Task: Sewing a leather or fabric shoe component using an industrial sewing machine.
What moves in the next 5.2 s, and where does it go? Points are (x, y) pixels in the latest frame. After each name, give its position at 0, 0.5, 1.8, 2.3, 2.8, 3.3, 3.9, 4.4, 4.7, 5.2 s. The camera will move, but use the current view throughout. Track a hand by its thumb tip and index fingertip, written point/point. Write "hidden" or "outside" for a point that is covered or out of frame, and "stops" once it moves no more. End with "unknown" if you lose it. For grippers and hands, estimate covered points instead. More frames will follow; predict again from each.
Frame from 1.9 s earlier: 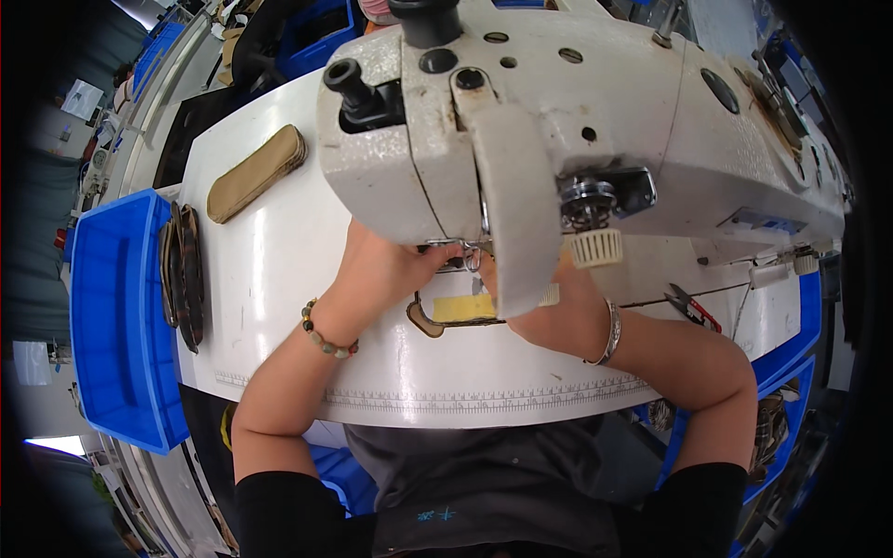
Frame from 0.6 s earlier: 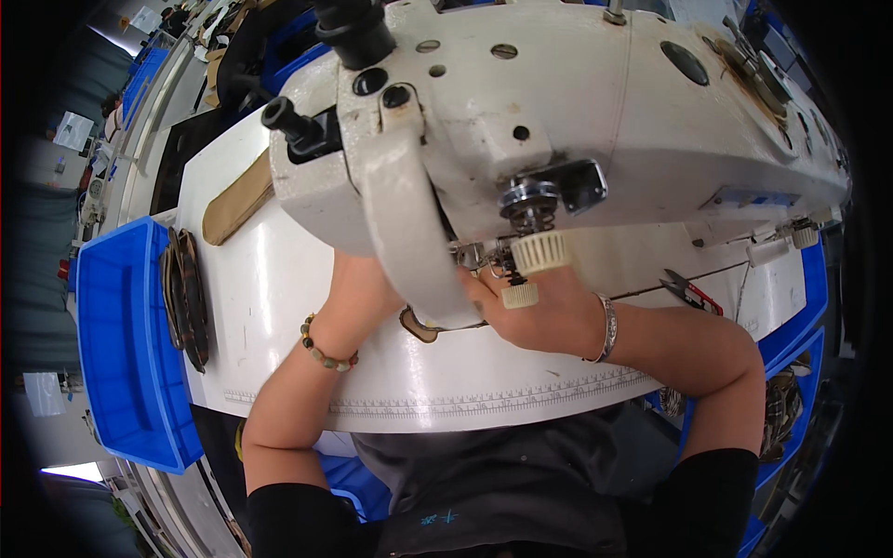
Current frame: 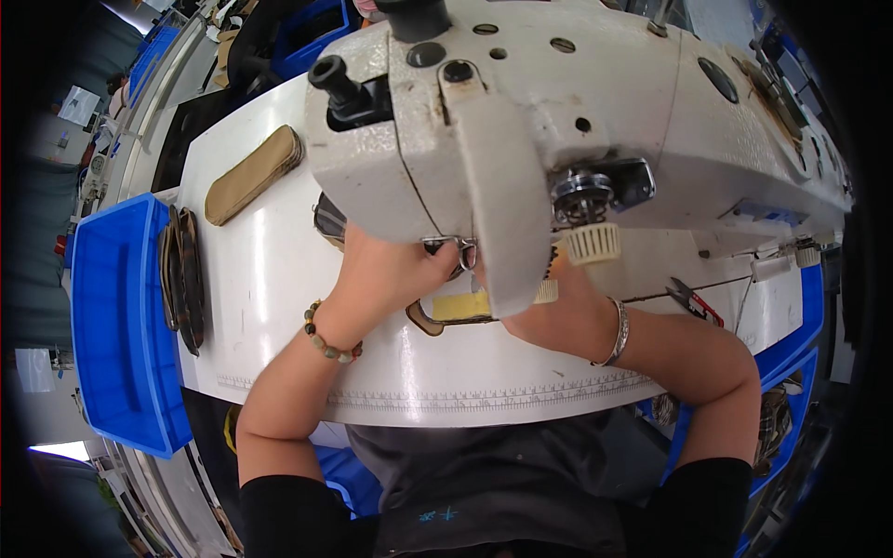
plaid pouch with tan lining: (366, 237) (348, 255) (350, 254) (351, 253) (379, 256) (427, 271) (361, 270) (356, 262) stops
left hand: (454, 240)/(440, 230) (449, 244)/(446, 223) (431, 274)/(446, 258) (431, 273)/(455, 253) (406, 271)/(445, 256) (397, 260)/(436, 245) (439, 280)/(452, 260) (443, 273)/(453, 261) (433, 282)/(443, 271) (437, 286)/(462, 264)
right hand: (493, 292)/(475, 268) (498, 293)/(483, 271) (476, 297)/(462, 280) (478, 294)/(466, 279) (476, 295)/(463, 281) (487, 308)/(484, 298) (491, 309)/(480, 296) (482, 328)/(473, 302) (479, 328)/(468, 303) (487, 331)/(475, 310)

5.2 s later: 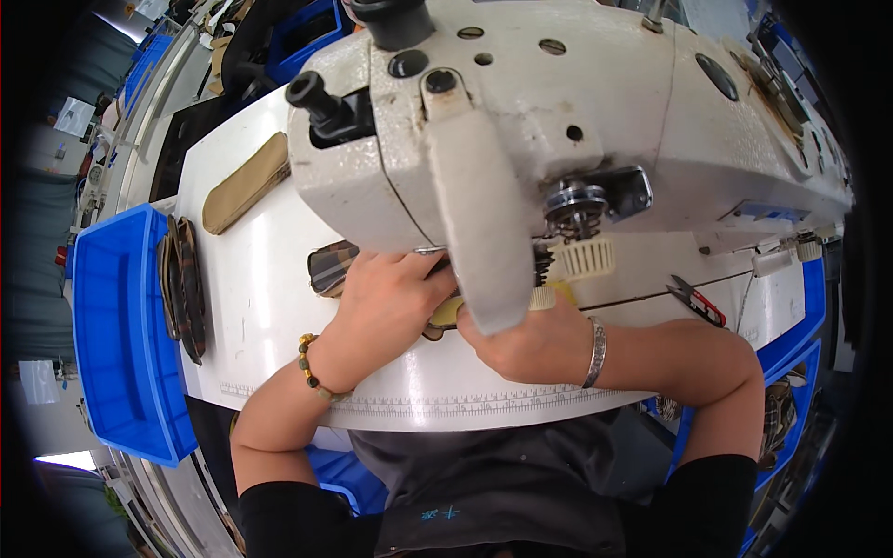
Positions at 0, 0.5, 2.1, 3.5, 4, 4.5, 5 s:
plaid pouch with tan lining: (349, 269) (349, 268) (402, 290) (419, 323) (434, 337) (430, 344) (446, 344)
left hand: (437, 290)/(462, 267) (438, 289)/(457, 269) (440, 273)/(445, 264) (448, 271)/(438, 267) (442, 282)/(438, 275) (443, 273)/(436, 271) (446, 276)/(446, 271)
right hand: (488, 333)/(475, 313) (488, 332)/(477, 312) (482, 309)/(473, 301) (471, 321)/(488, 311) (482, 318)/(478, 306) (483, 329)/(465, 313) (483, 322)/(476, 310)

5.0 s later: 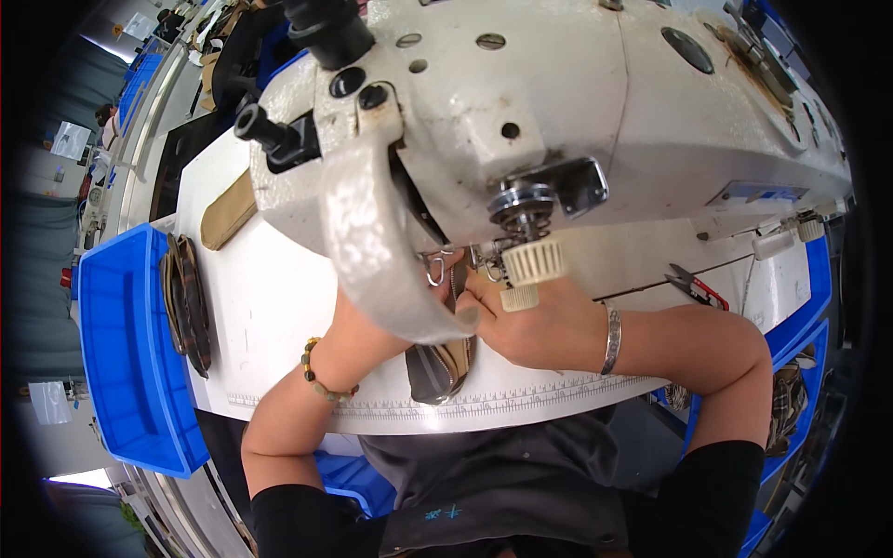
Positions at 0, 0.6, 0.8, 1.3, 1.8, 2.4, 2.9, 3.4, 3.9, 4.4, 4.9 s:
plaid pouch with tan lining: (442, 346) (443, 335) (443, 331) (438, 325) (441, 322) (443, 301) (446, 279) (445, 273) (444, 272) (444, 258) (446, 254)
left hand: (439, 278)/(439, 273) (431, 296)/(436, 285) (450, 333)/(473, 306) (440, 339)/(457, 310) (452, 343)/(473, 316) (447, 288)/(463, 267) (444, 340)/(462, 307) (451, 332)/(461, 317) (460, 333)/(471, 317) (459, 288)/(463, 277) (420, 288)/(441, 269)
right hand: (479, 322)/(471, 310) (492, 352)/(501, 339) (497, 356)/(504, 341) (494, 373)/(493, 354) (493, 380)/(498, 358) (493, 335)/(488, 315) (494, 334)/(486, 314) (496, 350)/(504, 341) (500, 364)/(497, 350) (495, 325)/(490, 313) (492, 316)/(493, 309)

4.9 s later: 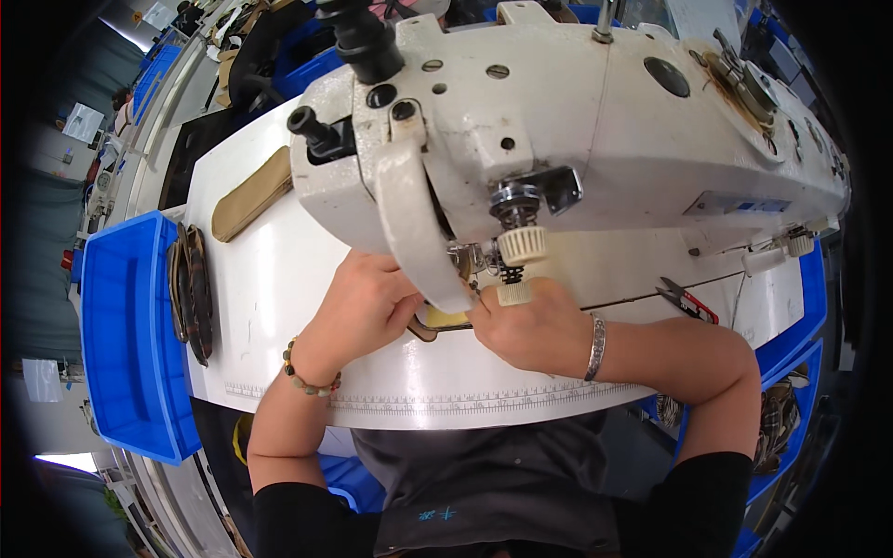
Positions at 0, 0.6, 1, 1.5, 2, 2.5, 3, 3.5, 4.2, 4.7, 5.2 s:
plaid pouch with tan lining: (449, 259) (403, 255) (395, 250) (368, 249) (441, 272) (399, 255) (436, 273) (427, 268) (395, 255) (440, 267) (364, 253)
right hand: (489, 321)/(491, 315) (490, 323)/(494, 321) (489, 313)/(489, 306) (483, 301)/(499, 293) (501, 290)/(510, 288) (498, 296)/(509, 287) (486, 296)/(505, 291) (492, 300)/(504, 290) (490, 300)/(501, 297) (488, 289)/(501, 287) (491, 281)/(499, 284)

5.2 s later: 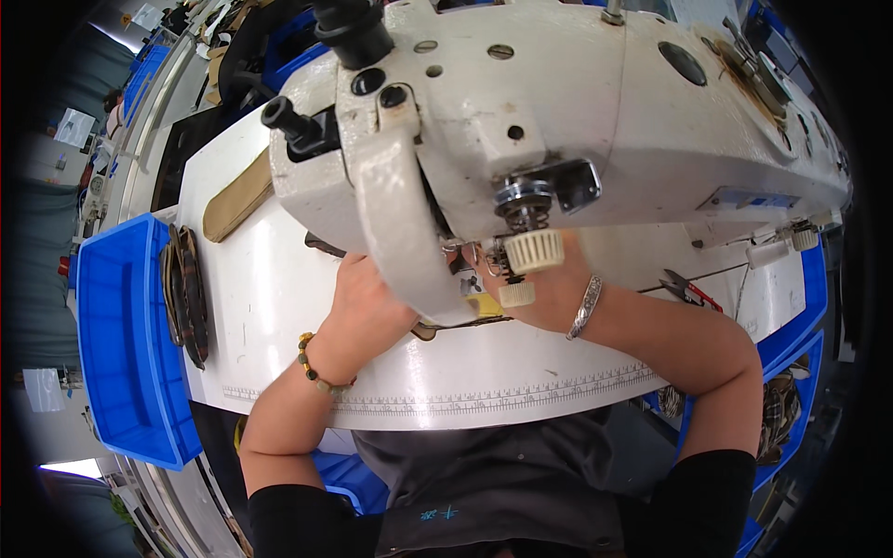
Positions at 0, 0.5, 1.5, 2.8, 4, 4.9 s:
plaid pouch with tan lining: (357, 250) (349, 251) (345, 258) (389, 343) hidden hidden
tan oval fabric panel: (243, 194) (243, 194) (243, 194) (243, 194) (243, 194) (361, 275)
left hand: (418, 279)/(438, 261) (419, 286)/(439, 265) (427, 268)/(436, 261) (439, 384)/(456, 377) (286, 221)/(284, 215) (320, 269)/(310, 263)
right hand: (490, 275)/(498, 278) (485, 296)/(503, 290) (484, 304)/(485, 302) (463, 359)/(457, 345) (545, 359)/(531, 349) (446, 360)/(421, 304)

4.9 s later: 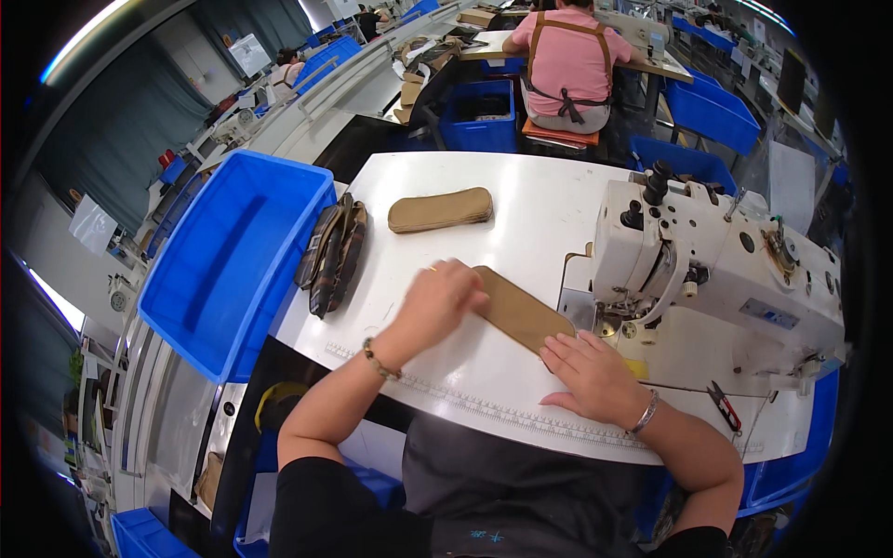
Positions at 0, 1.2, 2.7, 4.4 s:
tan oval fabric panel: (520, 312) (535, 324) stops
open plaid pouch shell with tan lining: (339, 258) (468, 302) (514, 441) hidden
left hand: (478, 297)/(472, 288) (458, 307)/(461, 302) (526, 426)/(527, 415) (484, 369)/(478, 368)
right hand: (543, 402)/(547, 353) (551, 401)/(543, 382) (538, 414)/(553, 429) (496, 439)/(512, 436)

